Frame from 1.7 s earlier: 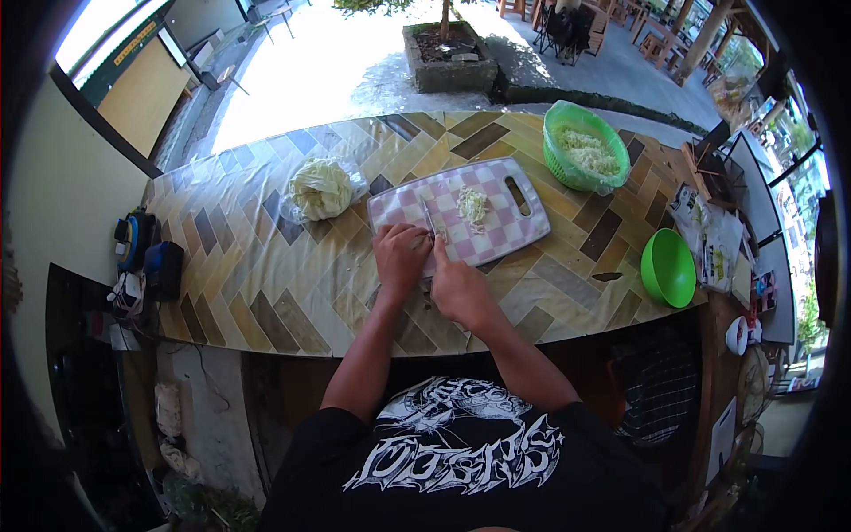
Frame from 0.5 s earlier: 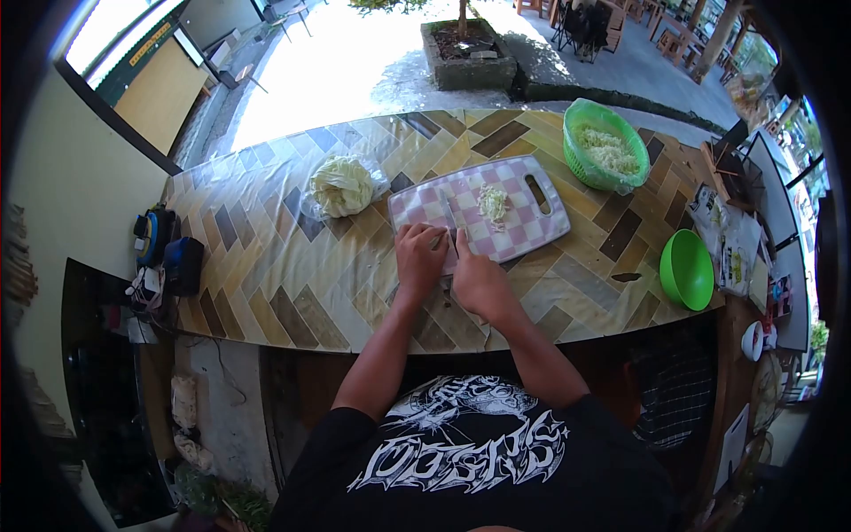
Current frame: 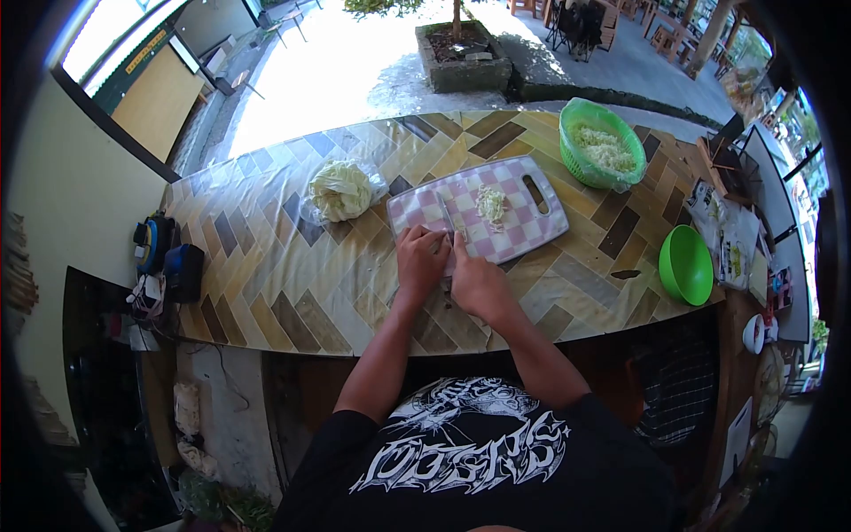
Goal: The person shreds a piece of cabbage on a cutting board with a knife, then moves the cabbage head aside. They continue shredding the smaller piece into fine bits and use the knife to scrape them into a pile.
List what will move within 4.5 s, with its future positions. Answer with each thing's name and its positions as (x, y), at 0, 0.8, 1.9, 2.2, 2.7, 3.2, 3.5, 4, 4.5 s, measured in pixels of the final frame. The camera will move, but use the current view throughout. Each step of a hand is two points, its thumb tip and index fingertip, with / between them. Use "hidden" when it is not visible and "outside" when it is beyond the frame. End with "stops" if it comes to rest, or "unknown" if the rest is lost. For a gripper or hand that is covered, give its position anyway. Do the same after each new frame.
kitchen knife: (448, 219) (446, 220) (451, 223) (449, 234) (455, 253) (484, 221) (465, 224) (454, 231) (474, 230)
small cabbage piece: (443, 237) (442, 235) (447, 238) (442, 234) (428, 226) (436, 234) (441, 235) (445, 229) (462, 224)
left hand: (445, 239)/(443, 233) (439, 237)/(442, 234) (444, 238)/(444, 235) (439, 236)/(438, 231) (429, 233)/(428, 227) (439, 236)/(436, 228) (445, 236)/(441, 231) (442, 235)/(441, 228) (461, 228)/(459, 223)
right hand: (460, 273)/(464, 231) (463, 268)/(463, 229) (460, 274)/(465, 237) (458, 274)/(464, 236) (477, 297)/(475, 261) (502, 258)/(500, 224) (487, 263)/(483, 225) (480, 269)/(478, 238) (496, 271)/(497, 249)

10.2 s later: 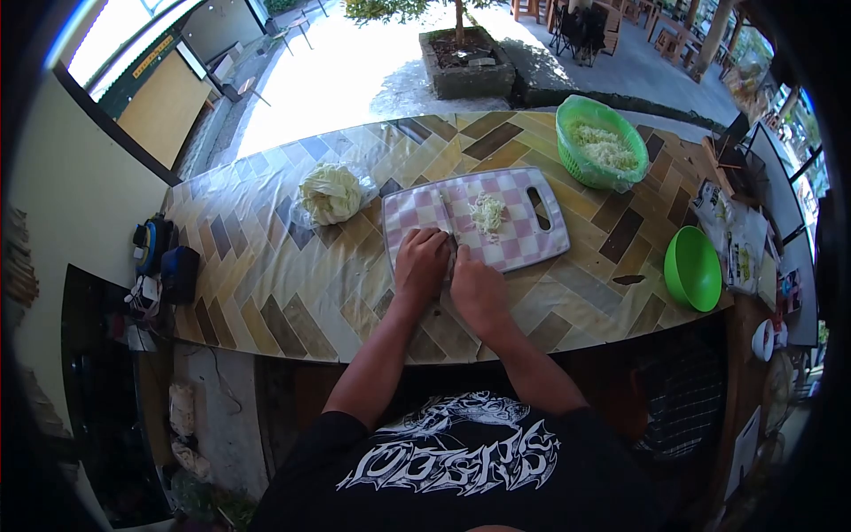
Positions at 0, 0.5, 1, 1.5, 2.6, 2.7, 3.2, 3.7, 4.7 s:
kitchen knife: (449, 225) (447, 224) (448, 229) (444, 227) (450, 244) (447, 242) (436, 232) stops
right hand: (462, 267)/(466, 265) (459, 264)/(464, 260) (461, 265)/(464, 262) (459, 273)/(463, 268) (464, 283)/(473, 276) (461, 285)/(469, 272) (460, 280)/(463, 269) (455, 272)/(458, 268) (452, 278)/(457, 269)

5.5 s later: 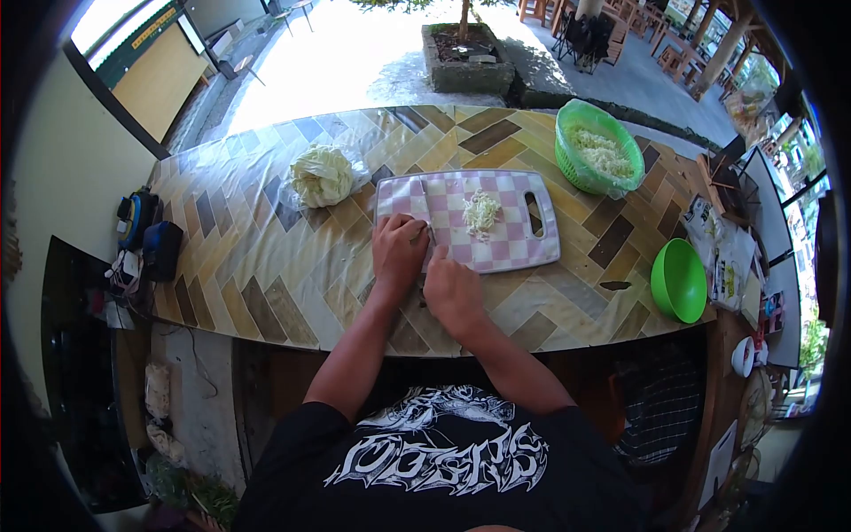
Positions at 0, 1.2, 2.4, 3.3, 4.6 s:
kitchen knife: (429, 218) (451, 242) (430, 232) (426, 223) (430, 230)
right hand: (437, 265)/(441, 264) (466, 282)/(474, 275) (446, 278)/(449, 275) (439, 270)/(441, 268) (442, 267)/(446, 270)

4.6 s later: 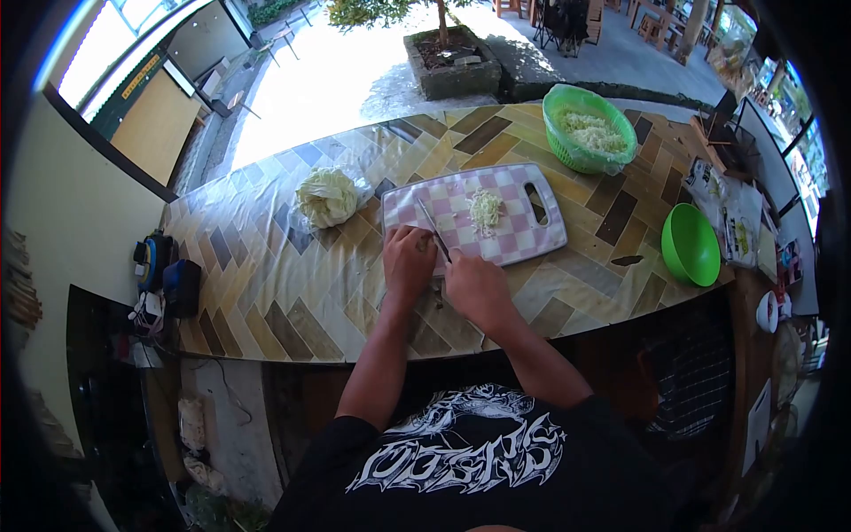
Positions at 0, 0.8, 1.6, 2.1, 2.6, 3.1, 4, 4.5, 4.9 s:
kitchen knife: (436, 233) (433, 227) (430, 225) (427, 222) (428, 226) (434, 245) (477, 217) (454, 229) (442, 231)
small cabbage piece: (428, 241) (424, 238) (424, 236) (422, 236) (420, 236) (407, 229) (413, 232) (431, 227) (429, 227)
left hand: (430, 242)/(428, 235) (425, 237)/(424, 231) (424, 237)/(422, 233) (423, 236)/(421, 232) (421, 237)/(419, 231) (406, 228)/(402, 224) (414, 236)/(411, 231) (429, 232)/(427, 222) (431, 232)/(428, 227)
right hand: (452, 266)/(456, 269) (449, 260)/(453, 260) (445, 260)/(449, 259) (444, 257)/(446, 257) (438, 258)/(446, 256) (455, 279)/(464, 276) (498, 245)/(502, 240) (475, 264)/(478, 251) (461, 271)/(468, 266)

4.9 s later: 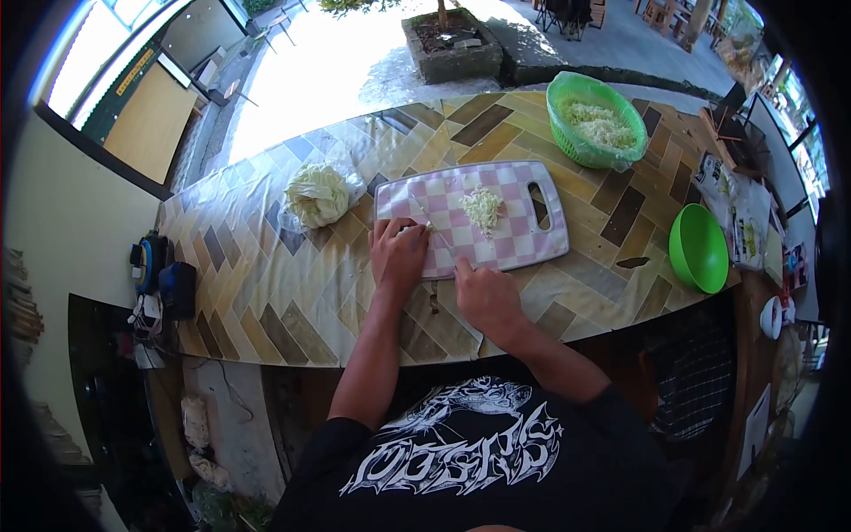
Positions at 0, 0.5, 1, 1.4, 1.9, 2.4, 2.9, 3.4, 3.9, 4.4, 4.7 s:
right hand: (457, 275)/(465, 270) (458, 274)/(460, 268) (452, 261)/(456, 259) (449, 260)/(454, 260) (446, 259)/(457, 259) (446, 266)/(457, 264) (450, 271)/(455, 270) (447, 268)/(454, 268) (446, 266)/(452, 267) (445, 260)/(453, 259) (444, 271)/(449, 270)

